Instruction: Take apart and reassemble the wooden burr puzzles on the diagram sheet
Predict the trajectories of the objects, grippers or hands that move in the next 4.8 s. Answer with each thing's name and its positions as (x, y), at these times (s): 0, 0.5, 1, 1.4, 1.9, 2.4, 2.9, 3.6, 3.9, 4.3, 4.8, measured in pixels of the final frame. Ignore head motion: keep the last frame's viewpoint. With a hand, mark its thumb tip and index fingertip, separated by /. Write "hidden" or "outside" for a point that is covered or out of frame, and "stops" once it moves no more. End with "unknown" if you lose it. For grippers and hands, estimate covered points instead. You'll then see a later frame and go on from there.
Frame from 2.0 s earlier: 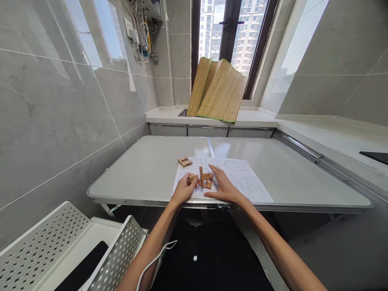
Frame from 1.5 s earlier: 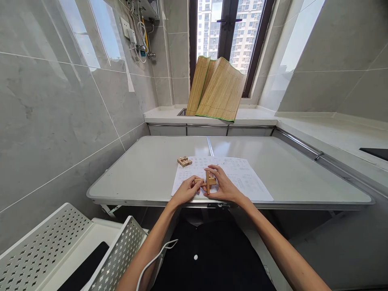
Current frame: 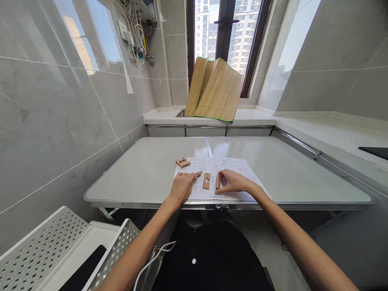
flat wooden piece with closed slot: (218, 181) (214, 181) (212, 179) (201, 176) (189, 173) (186, 175) (186, 175) (186, 175) (186, 175) (186, 175) (180, 176)
flat notched wooden piece: (198, 174) (201, 175) hidden hidden hidden (174, 168) (175, 169) (176, 169) stops
flat notched wooden piece: (207, 180) (207, 180) (208, 178) (198, 176) (187, 174) (178, 172) stops
left hand: (198, 178)/(201, 175) (201, 184)/(203, 179) (213, 184)/(209, 172) (205, 181)/(210, 172) (183, 179)/(195, 173) (167, 172)/(163, 167) (170, 176)/(168, 169) (168, 175)/(169, 170) (170, 177)/(173, 171) (172, 184)/(183, 177) (170, 178)/(175, 172)
right hand: (215, 194)/(220, 182) (210, 190)/(215, 179) (214, 185)/(211, 173) (217, 180)/(214, 174) (219, 179)/(216, 176) stops

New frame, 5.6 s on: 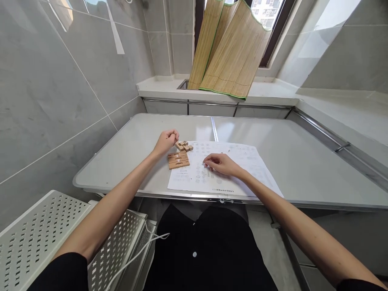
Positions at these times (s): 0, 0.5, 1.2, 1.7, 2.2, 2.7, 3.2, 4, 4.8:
small pale wooden burr puzzle: (184, 146) (182, 145) (180, 141) (182, 136) (211, 139) (210, 137) (211, 136) stops
left hand: (176, 138)/(176, 141) (192, 149)/(186, 139) (186, 145)/(184, 137) (189, 142)/(186, 133) (216, 145)/(218, 133) (214, 145)/(209, 134) (211, 139)/(209, 133) (213, 140)/(211, 135) (216, 142)/(211, 135)
right hand: (205, 162)/(204, 165) (201, 157)/(199, 160) (201, 156)/(199, 159) (202, 154)/(200, 157) (214, 133)/(206, 136) (212, 135)/(207, 137) (215, 137)/(216, 143) (221, 132)/(223, 142) (220, 132)/(216, 136)

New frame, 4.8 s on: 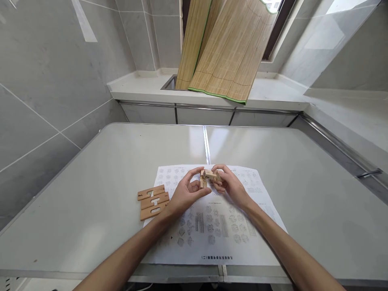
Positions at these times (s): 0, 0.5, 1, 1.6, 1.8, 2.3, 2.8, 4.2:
small pale wooden burr puzzle: (207, 178) (204, 178) (202, 179) (208, 185) (208, 186) (206, 184) (206, 186) (198, 174)
left hand: (212, 190)/(205, 170) (211, 186)/(202, 168) (211, 188)/(201, 167) (219, 202)/(211, 174) (219, 200)/(211, 175) (219, 200)/(207, 172) (219, 203)/(209, 174) (205, 182)/(194, 165)
right hand: (218, 170)/(211, 174) (211, 177)/(208, 177) (211, 177)/(209, 182) (212, 173)/(211, 179) (214, 172)/(211, 181) (210, 179)/(212, 184) (212, 179)/(217, 188) (211, 174)/(210, 179)

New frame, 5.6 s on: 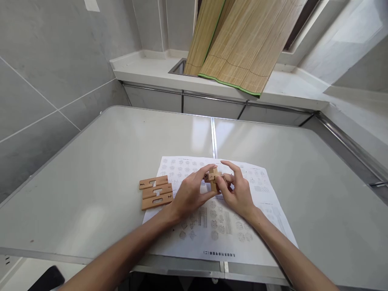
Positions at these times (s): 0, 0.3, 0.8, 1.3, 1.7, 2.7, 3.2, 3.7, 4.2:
flat wooden piece with closed slot: (157, 201) (157, 201) (157, 201) (157, 201) (157, 201) (157, 201) (159, 203) (164, 196) (202, 183)
flat notched wooden piece: (153, 182) (153, 182) (153, 182) (153, 182) (153, 182) (153, 182) (157, 182) (157, 179) (193, 166)
flat notched wooden piece: (157, 191) (157, 191) (157, 191) (157, 191) (157, 191) (157, 191) (159, 193) (162, 190) (201, 176)
small pale wooden burr puzzle: (214, 179) (214, 179) (212, 173) (217, 180) (232, 155) (253, 163) (255, 167) stops
left hand: (219, 190)/(218, 167) (219, 191)/(218, 168) (222, 189)/(215, 161) (223, 195)/(222, 167) (216, 182)/(208, 162) (215, 190)/(220, 185) (166, 211)/(164, 181) (162, 206)/(154, 182) (205, 185)/(194, 165)
right hand: (218, 179)/(219, 164) (221, 177)/(221, 169) (221, 172)/(214, 173) (222, 174)/(228, 190) (234, 159)/(231, 167) (249, 158)/(246, 162) (229, 165)/(228, 168) (223, 177)/(222, 179) (215, 178)/(214, 179)

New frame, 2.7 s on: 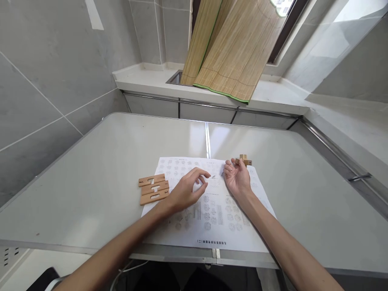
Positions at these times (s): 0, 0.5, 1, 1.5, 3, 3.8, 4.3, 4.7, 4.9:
flat wooden piece with closed slot: (155, 196) (157, 199) (162, 194) (198, 180) (203, 173) (216, 162) stops
flat notched wooden piece: (152, 179) (156, 180) (157, 179) (191, 166) (193, 157) (202, 162) (203, 165) stops
flat notched wooden piece: (155, 188) (158, 190) (161, 188) (197, 175) (191, 168) stops
left hand: (208, 184)/(212, 180) (164, 204)/(162, 178) (161, 200)/(153, 179) (199, 181)/(189, 164) (190, 154)/(194, 163) (198, 163)/(197, 170) (198, 163)/(193, 172) stops
right hand: (239, 157)/(236, 161) (220, 162)/(220, 166) (213, 171)/(214, 175) (208, 174)/(208, 175) (198, 181)/(207, 165) (222, 165)/(215, 156) (217, 167)/(212, 155) (214, 171)/(212, 154) (214, 172)/(212, 155)

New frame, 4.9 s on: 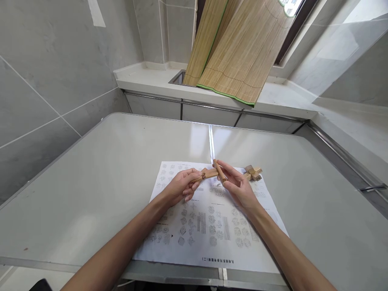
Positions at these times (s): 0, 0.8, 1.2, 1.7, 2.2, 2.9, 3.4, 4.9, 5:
right hand: (221, 182)/(218, 163) (218, 188)/(217, 165) (219, 189)/(217, 165) (219, 189)/(216, 165) (219, 191)/(216, 166) (221, 189)/(216, 163) (224, 188)/(217, 163) (220, 191)/(215, 165) (220, 192)/(215, 165)

